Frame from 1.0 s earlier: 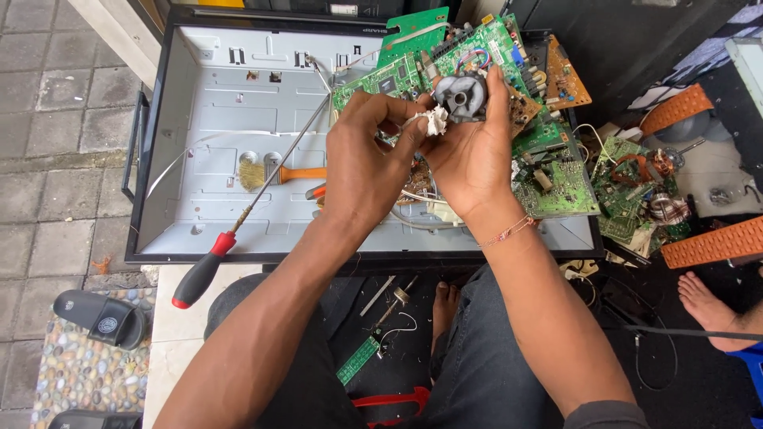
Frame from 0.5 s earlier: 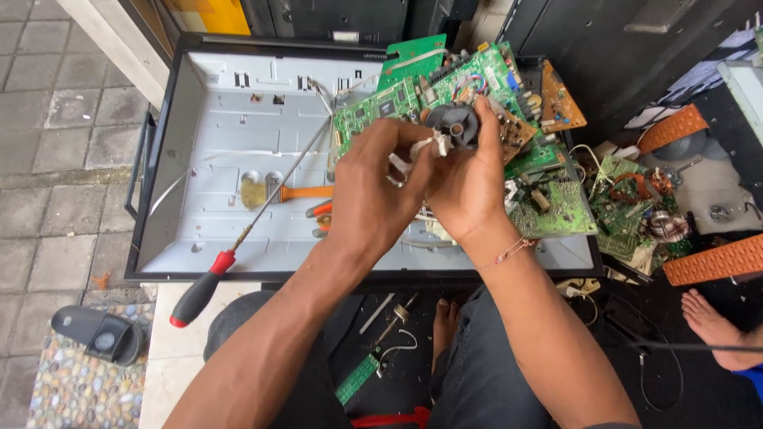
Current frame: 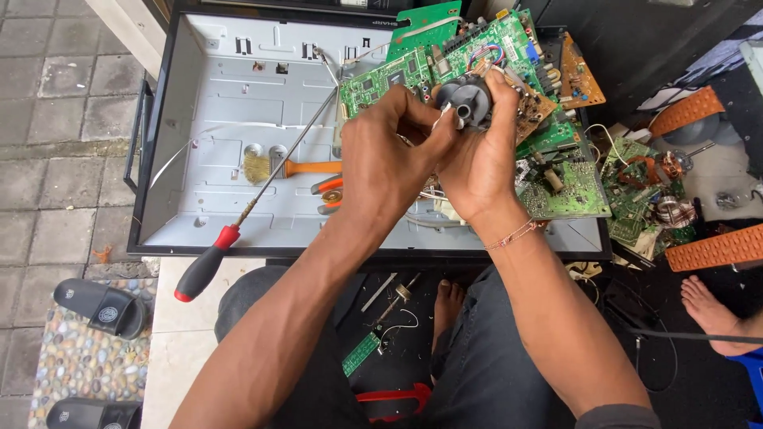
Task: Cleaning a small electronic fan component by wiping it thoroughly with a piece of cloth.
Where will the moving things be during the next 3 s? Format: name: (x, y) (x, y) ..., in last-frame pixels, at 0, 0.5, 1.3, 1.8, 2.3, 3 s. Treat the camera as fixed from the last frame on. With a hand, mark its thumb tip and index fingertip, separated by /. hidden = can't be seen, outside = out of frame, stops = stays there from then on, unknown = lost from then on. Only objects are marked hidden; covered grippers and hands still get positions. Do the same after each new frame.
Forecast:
small gray plastic fan impeller: (464, 104) (452, 114) (465, 104) (464, 109) (478, 96) (484, 95)
left hand: (450, 118)/(433, 134) (434, 136)/(422, 138) (453, 113)/(429, 134) (444, 124)/(435, 136) (425, 110)/(409, 131) (454, 110)/(447, 109)
right hand: (497, 75)/(452, 93) (482, 86)/(457, 100) (502, 81)/(468, 91) (500, 88)/(473, 100) (507, 77)/(453, 88) (522, 76)/(469, 83)

